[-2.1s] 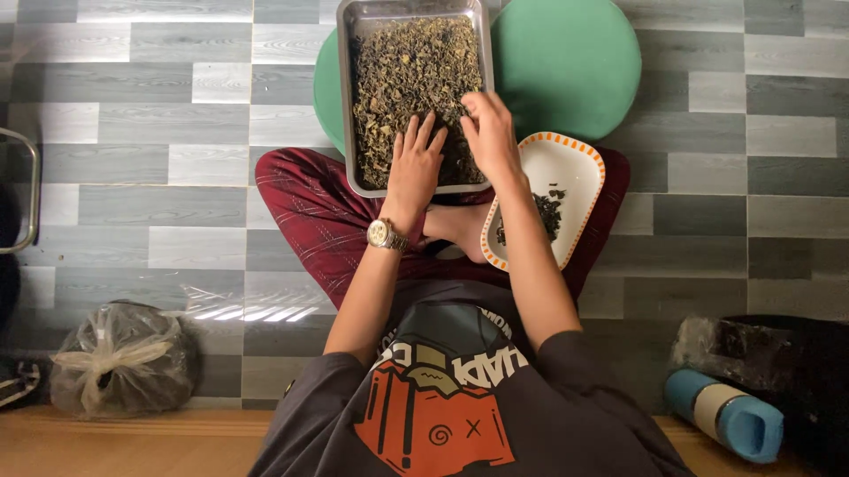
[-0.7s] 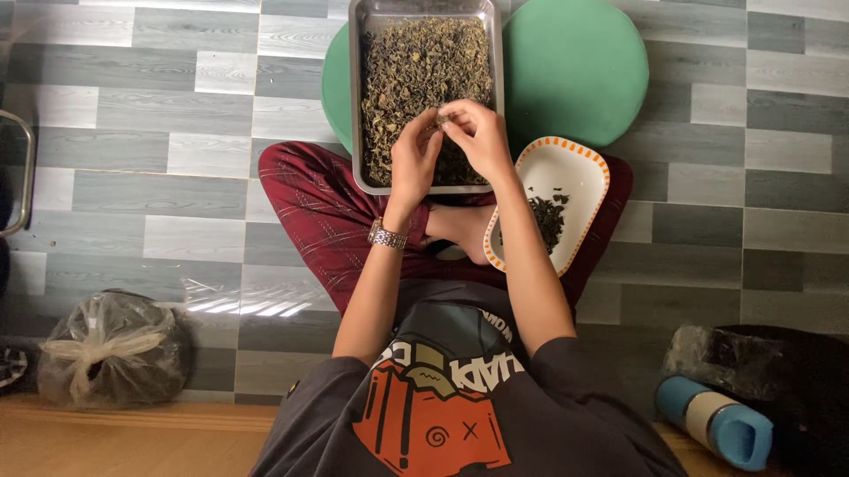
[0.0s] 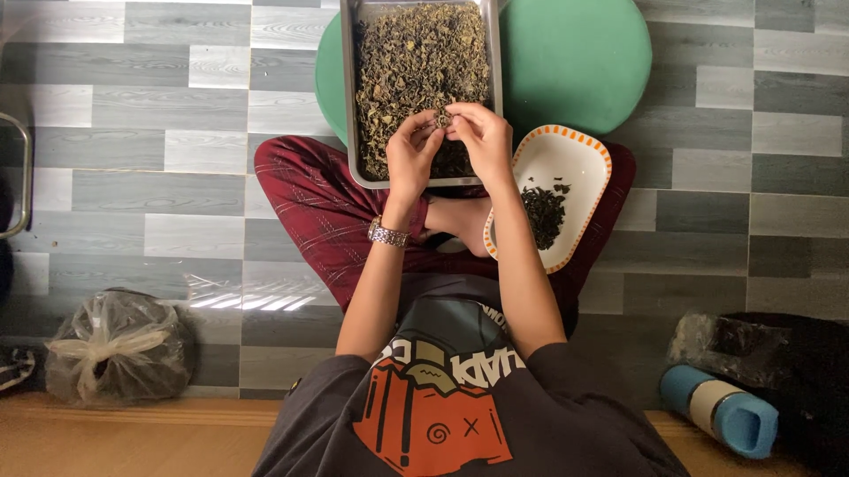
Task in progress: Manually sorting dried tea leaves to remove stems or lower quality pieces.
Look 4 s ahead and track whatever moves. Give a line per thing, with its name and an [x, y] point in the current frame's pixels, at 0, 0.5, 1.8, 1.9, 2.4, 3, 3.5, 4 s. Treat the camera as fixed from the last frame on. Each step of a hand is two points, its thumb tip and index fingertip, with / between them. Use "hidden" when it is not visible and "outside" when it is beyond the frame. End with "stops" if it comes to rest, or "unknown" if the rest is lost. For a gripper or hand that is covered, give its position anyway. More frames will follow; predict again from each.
left hand: [440, 132]/[435, 113] [437, 128]/[435, 119] [429, 124]/[429, 112] [428, 124]/[428, 112] [430, 126]/[429, 117] [434, 145]/[427, 136] [417, 136]/[405, 128] [413, 85]/[409, 78]
right hand: [454, 117]/[449, 106] [458, 116]/[451, 108] [458, 112]/[455, 107] [452, 119]/[454, 107] [438, 133]/[445, 125] [543, 155]/[549, 153] [571, 129]/[575, 133] [564, 126]/[567, 129]

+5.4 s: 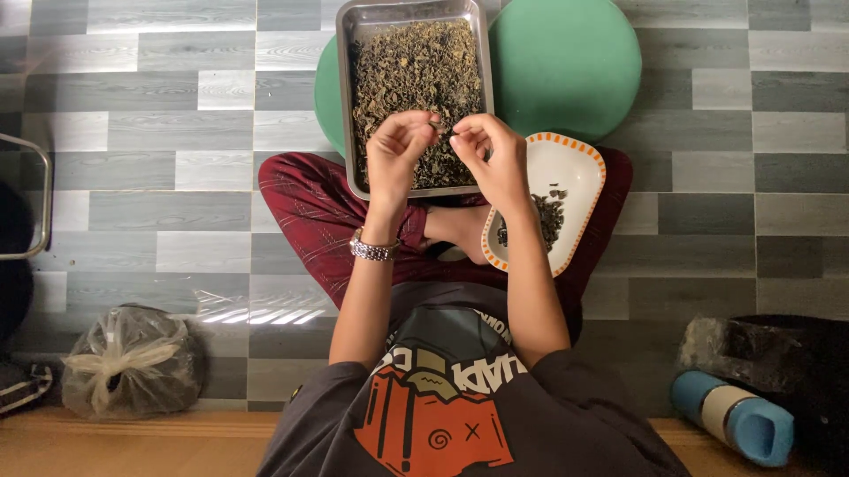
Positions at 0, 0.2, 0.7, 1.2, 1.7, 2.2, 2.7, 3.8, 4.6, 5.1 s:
dried tea leaf piece: [443, 127] [444, 133] [489, 183] hidden hidden hidden hidden hidden hidden hidden
left hand: [428, 129]/[427, 115] [431, 135]/[429, 123] [368, 150]/[367, 146] [390, 174]/[383, 162] [384, 172]/[393, 157] [382, 164]/[389, 152] [396, 124]/[403, 113] [391, 159]/[405, 124] [486, 236]/[500, 196] [389, 172]/[386, 163]
right hand: [453, 139]/[458, 131] [452, 140]/[455, 133] [493, 187]/[497, 181] [526, 226]/[532, 223] [507, 229]/[513, 224] [504, 229]/[511, 225] [503, 229]/[510, 224] [484, 229]/[489, 224] [500, 218]/[491, 209] [548, 204]/[543, 216]

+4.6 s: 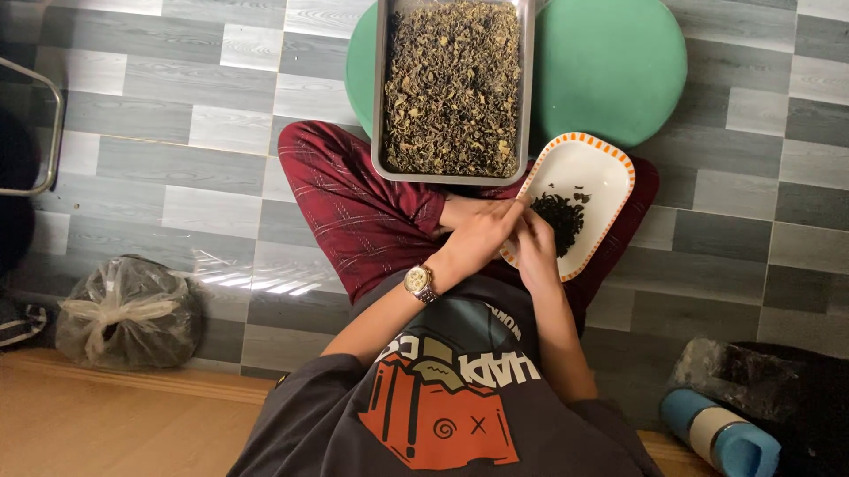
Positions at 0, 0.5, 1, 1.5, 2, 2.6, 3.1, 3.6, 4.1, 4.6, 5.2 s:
dried tea leaf piece: hidden hidden hidden [421, 131] [429, 129] [424, 123] [511, 211] [536, 213] hidden hidden hidden
left hand: [502, 232]/[524, 194] [411, 156]/[408, 146] [402, 153]/[408, 142] [418, 137]/[415, 132] [425, 133]/[430, 126] [426, 138]/[421, 116] [504, 213]/[505, 202] [488, 188]/[490, 180] [469, 163]/[473, 144] [458, 161]/[469, 147] [466, 136]/[474, 137]
right hand: [518, 216]/[509, 206] [569, 208]/[561, 219] [552, 207]/[554, 222] [548, 209]/[545, 222] [545, 211]/[542, 220] [542, 212]/[540, 221] [513, 219]/[515, 212] [537, 215]/[538, 214] [562, 211]/[565, 212] [553, 215]/[556, 216] [543, 215]/[546, 214]

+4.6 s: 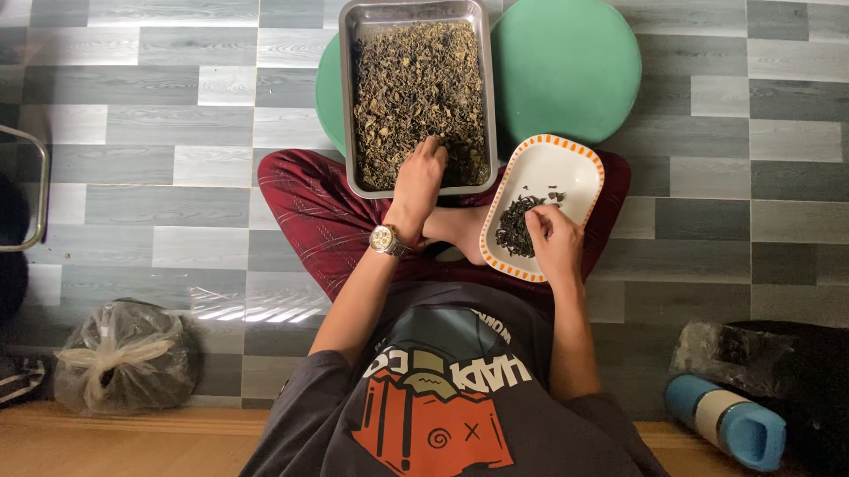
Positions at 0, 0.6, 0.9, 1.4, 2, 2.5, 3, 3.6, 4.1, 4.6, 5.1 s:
dried tea leaf piece: hidden [440, 144] [471, 165] [538, 213] hidden hidden hidden hidden hidden hidden hidden
dried tea leaf piece: hidden hidden hidden hidden hidden hidden hidden [469, 145] [549, 193] hidden hidden
left hand: [432, 170]/[440, 156] [434, 146]/[443, 146] [468, 169]/[472, 168] [532, 213]/[533, 211] [533, 240]/[527, 235] [534, 244]/[536, 232] [532, 242]/[534, 226] [533, 238]/[528, 232] [532, 237]/[525, 233] [526, 233]/[520, 228] [489, 213]/[483, 204]
right hand: [528, 214]/[531, 215] [518, 215]/[521, 214] [516, 216]/[521, 212] [533, 220]/[542, 213] [544, 209]/[551, 199] [455, 163]/[452, 156] [454, 167]/[457, 163] [472, 152]/[472, 145] [551, 198]/[551, 191] [507, 184]/[509, 177] [428, 164]/[423, 147]

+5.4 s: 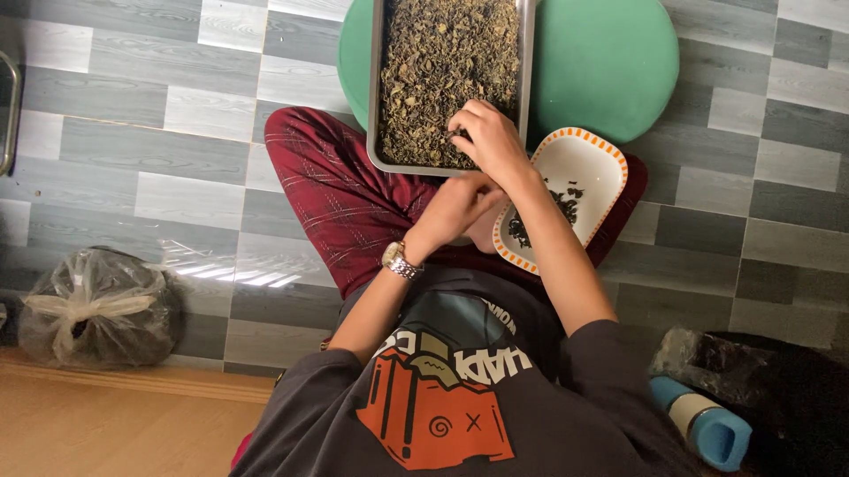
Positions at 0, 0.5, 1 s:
left hand: [500, 198]/[495, 192] [466, 133]/[460, 122] [462, 131]/[460, 130]
right hand: [455, 139]/[456, 129] [468, 139]/[470, 125] [472, 137]/[473, 125]

